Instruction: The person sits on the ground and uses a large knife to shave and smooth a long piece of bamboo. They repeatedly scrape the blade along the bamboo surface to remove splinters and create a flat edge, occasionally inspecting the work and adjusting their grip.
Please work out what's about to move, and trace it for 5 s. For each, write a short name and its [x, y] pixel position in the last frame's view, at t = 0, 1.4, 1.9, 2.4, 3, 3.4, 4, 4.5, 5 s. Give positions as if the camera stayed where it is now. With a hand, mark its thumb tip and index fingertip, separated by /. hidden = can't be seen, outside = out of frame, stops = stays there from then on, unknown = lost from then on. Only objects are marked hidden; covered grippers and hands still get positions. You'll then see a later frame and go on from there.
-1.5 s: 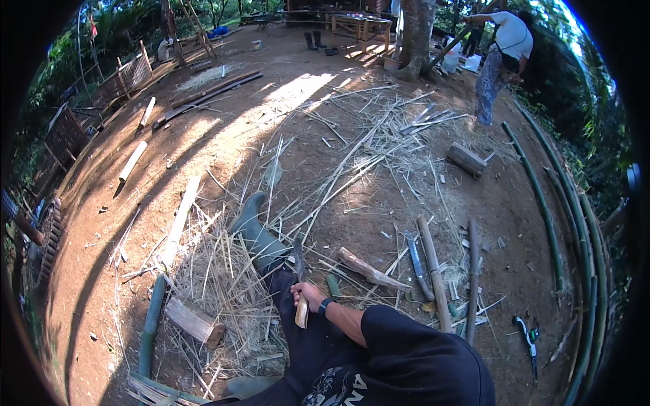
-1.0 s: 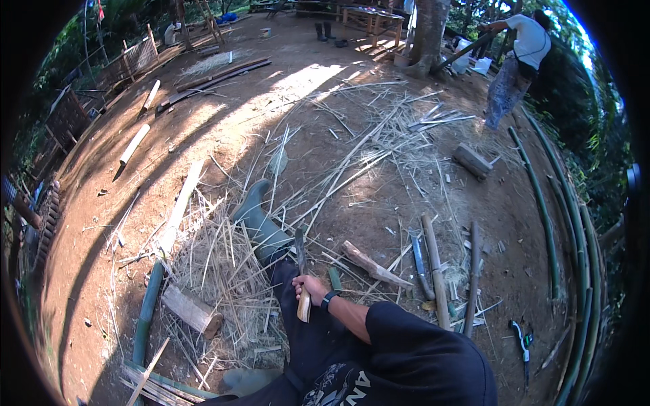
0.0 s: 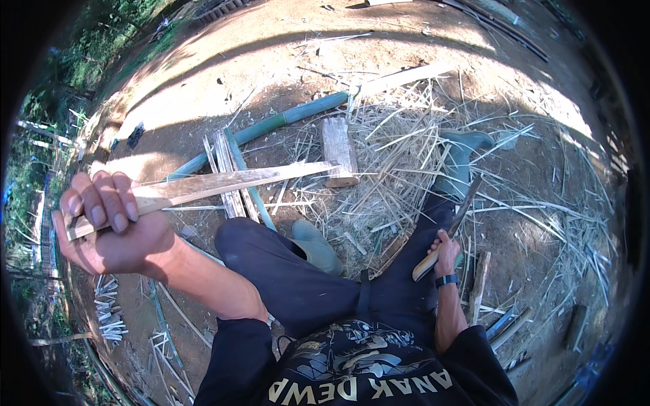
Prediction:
large knife with wooden handle: [457, 220] [298, 176] [346, 188] [316, 165] [296, 169] [303, 170] [268, 173] [291, 170] [350, 179]
long flat bamboo slat: [208, 186] [227, 178] [238, 161] [249, 168] [238, 164] [240, 179] [226, 193] hidden hidden
left hand: [59, 212]/[78, 210] [81, 217]/[90, 213] [79, 189]/[93, 193] [90, 241]/[107, 246] [54, 213]/[72, 213] [43, 229]/[76, 248] [35, 242]/[66, 252] unknown
right hand: [441, 230]/[440, 233] [347, 228]/[348, 224] [373, 228]/[374, 226] [353, 217]/[354, 214] [339, 228]/[341, 225] [344, 219]/[345, 216] [334, 216]/[334, 212] [347, 207]/[348, 207] [370, 208]/[370, 209]

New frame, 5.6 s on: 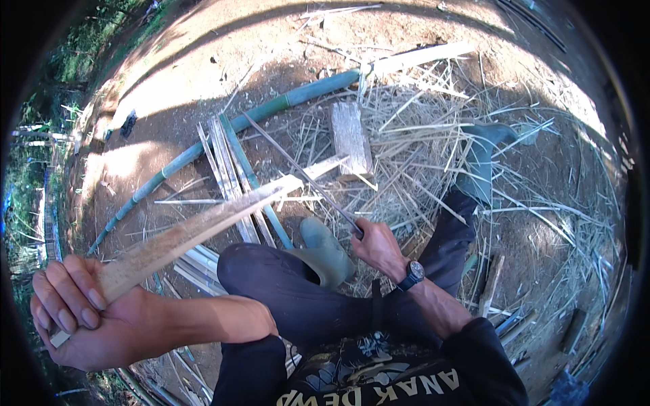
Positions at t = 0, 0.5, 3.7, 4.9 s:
large knife with wooden handle: [305, 175] [236, 191] [366, 171] [235, 183]
long flat bamboo slat: [208, 223] [204, 207] [228, 178] [220, 209]
left hand: [35, 297]/[54, 321] [25, 265]/[45, 299] unknown
right hand: [352, 237]/[352, 234] [336, 241]/[337, 234] [392, 209]/[393, 208] [334, 238]/[333, 227]

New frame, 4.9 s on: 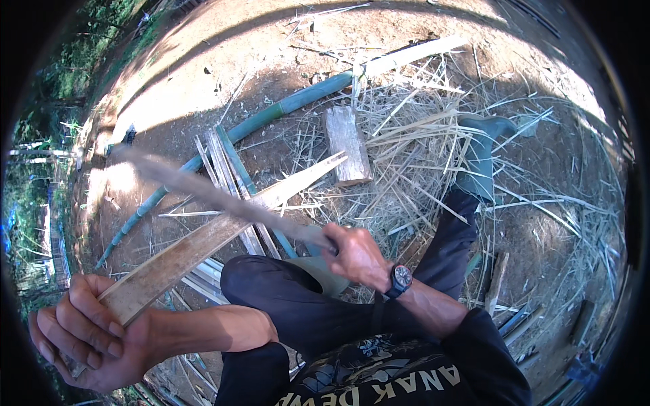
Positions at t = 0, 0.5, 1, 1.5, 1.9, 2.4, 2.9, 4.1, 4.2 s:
large knife with wooden handle: [229, 201] [311, 176] [349, 180] [362, 175] [354, 175] [311, 176] [290, 181] [277, 190] [275, 190]
long flat bamboo slat: [208, 239] [214, 237] [226, 236] [228, 228] [224, 235] [228, 238] [238, 236] [213, 230] [211, 229]
right hand: [330, 249]/[328, 238] [365, 223]/[366, 216] [386, 217]/[387, 214] [389, 209]/[391, 207] [383, 215]/[385, 212] [367, 227]/[368, 221] [363, 222]/[362, 217] [348, 228]/[351, 220] [346, 231]/[350, 224]

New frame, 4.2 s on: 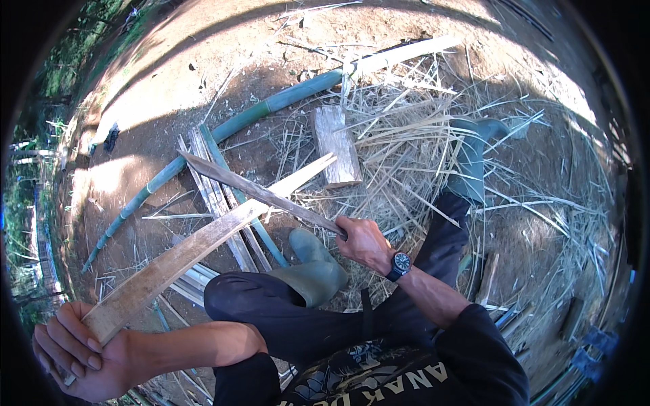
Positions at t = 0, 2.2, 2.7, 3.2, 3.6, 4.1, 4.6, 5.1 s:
large knife with wooden handle: [264, 195] [293, 187] [344, 175] [297, 184] [338, 173] [277, 189] [336, 171] [340, 167]
long flat bamboo slat: [198, 246] hidden hidden [209, 235] [205, 239] [203, 239] [211, 242] [203, 243]
right hand: [339, 237]/[342, 229] [358, 225]/[356, 221] [378, 212]/[378, 211] [354, 227]/[354, 224] [371, 218]/[371, 216] [344, 229]/[345, 224] [366, 213]/[365, 211] [365, 209]/[365, 207]

